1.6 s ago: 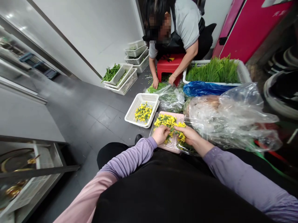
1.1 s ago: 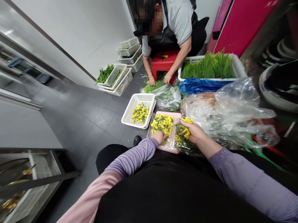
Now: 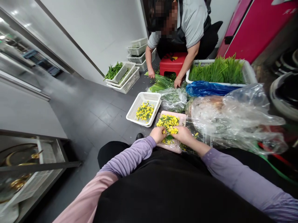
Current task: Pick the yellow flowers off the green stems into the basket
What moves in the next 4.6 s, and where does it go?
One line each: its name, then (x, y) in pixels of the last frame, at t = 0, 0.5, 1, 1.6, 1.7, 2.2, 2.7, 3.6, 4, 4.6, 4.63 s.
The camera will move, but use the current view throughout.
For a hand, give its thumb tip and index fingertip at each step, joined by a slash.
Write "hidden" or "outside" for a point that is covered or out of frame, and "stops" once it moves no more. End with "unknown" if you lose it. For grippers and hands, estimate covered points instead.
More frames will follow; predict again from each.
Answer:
bunch of yellow flowers: (173, 130) (179, 132) (180, 132) (191, 126) (191, 126) (179, 132) (187, 129) (185, 132) (178, 132) (185, 131) (185, 131)
left hand: (165, 135)/(165, 133) (168, 131)/(169, 129) (174, 133)/(174, 134) (163, 136)/(165, 134) (163, 135)/(165, 134) (168, 131)/(167, 131) (166, 129)/(165, 130) (165, 129)/(164, 131) (176, 128)/(174, 130) (174, 131)/(174, 134) (174, 132)/(175, 135)
right hand: (173, 134)/(170, 130) (173, 131)/(171, 127) (175, 130)/(173, 127) (187, 121)/(186, 119) (186, 122)/(186, 120) (173, 134)/(172, 130) (181, 127)/(180, 125) (178, 129)/(177, 126) (172, 134)/(170, 129) (181, 129)/(176, 128) (181, 129)/(177, 128)

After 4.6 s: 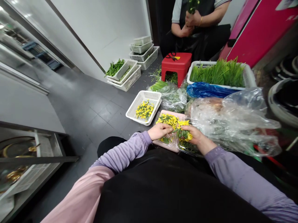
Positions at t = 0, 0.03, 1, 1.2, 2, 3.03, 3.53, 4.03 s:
bunch of yellow flowers: (184, 130) (184, 130) (184, 132) (184, 131) (183, 131) (181, 134) (189, 128) (152, 110)
left hand: (173, 130)/(174, 132) (174, 131)/(174, 134) (173, 134)/(173, 137) (168, 128)/(169, 134) (173, 133)/(176, 135) (175, 134)/(174, 134) (162, 137)/(164, 135) (161, 144)/(161, 146)
right hand: (180, 128)/(176, 127) (180, 128)/(176, 127) (178, 128)/(177, 128) (178, 127)/(177, 127) (176, 127)/(176, 129) (175, 128)/(175, 130) (185, 123)/(187, 125) (148, 107)/(149, 109)

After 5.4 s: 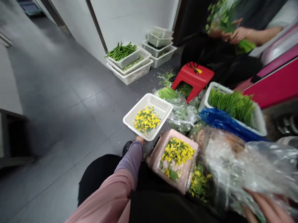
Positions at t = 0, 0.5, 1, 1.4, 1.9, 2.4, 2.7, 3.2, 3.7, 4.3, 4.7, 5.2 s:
white plastic basket: (148, 116) (150, 121) (152, 128) stops
small bunch of yellow flower sprigs: hidden hidden hidden hidden (189, 178) (191, 186) (192, 188) (192, 184) (190, 179) (196, 180) (197, 180) (200, 181)

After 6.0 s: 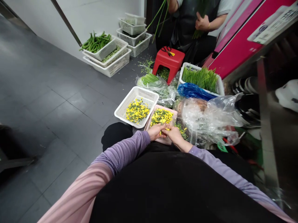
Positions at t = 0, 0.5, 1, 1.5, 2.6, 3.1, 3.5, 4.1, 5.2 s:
small bunch of yellow flower sprigs: (167, 129) (172, 129) (171, 131) (169, 127) (163, 122) (168, 123) (171, 123) (173, 122) (173, 123)
left hand: (167, 124)/(169, 125) (168, 127)/(168, 127) (168, 130)/(168, 132) (165, 132)/(165, 131) (161, 135)/(162, 134) (163, 124)/(163, 118) (165, 126)/(165, 127) (166, 123)/(166, 126) (165, 128)/(167, 131)
right hand: (162, 130)/(163, 130) (169, 130)/(168, 131) (170, 135)/(168, 135) (168, 131)/(168, 129) (162, 124)/(161, 121) (168, 124)/(166, 123) (168, 126)/(165, 124) (168, 122)/(170, 123) (168, 123)/(169, 124)

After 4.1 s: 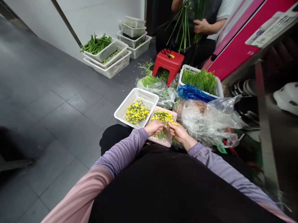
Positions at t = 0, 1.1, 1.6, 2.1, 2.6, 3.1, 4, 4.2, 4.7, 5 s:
small bunch of yellow flower sprigs: (173, 124) (173, 125) (164, 125) (169, 123) (174, 126) (170, 124) (178, 124) (178, 124) (178, 125) (178, 129)
right hand: (168, 124)/(170, 125) (168, 124)/(169, 126) (162, 128)/(165, 127) (165, 123)/(167, 123) (169, 128)/(172, 129) (165, 126)/(168, 126) (173, 125)/(171, 124) stops

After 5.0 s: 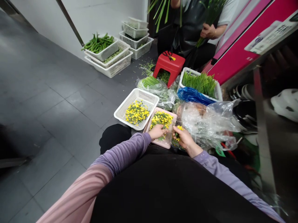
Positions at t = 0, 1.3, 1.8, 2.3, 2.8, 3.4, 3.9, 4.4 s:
small bunch of yellow flower sprigs: (178, 131) (169, 130) (169, 129) (176, 128) (176, 133) (178, 135) (166, 127) (171, 127)
left hand: (169, 129)/(167, 132) (165, 133)/(164, 134) (168, 135)/(166, 137) (168, 131)/(168, 133) (169, 129)/(169, 131) (164, 130)/(163, 131) (159, 133)/(160, 134) (161, 131)/(163, 132)
right hand: (173, 127)/(175, 129) (164, 131)/(163, 130) (165, 131)/(166, 130) (170, 126)/(171, 127) (172, 126)/(173, 128) (176, 129)/(176, 129) (165, 131)/(164, 133) (166, 128)/(166, 129)

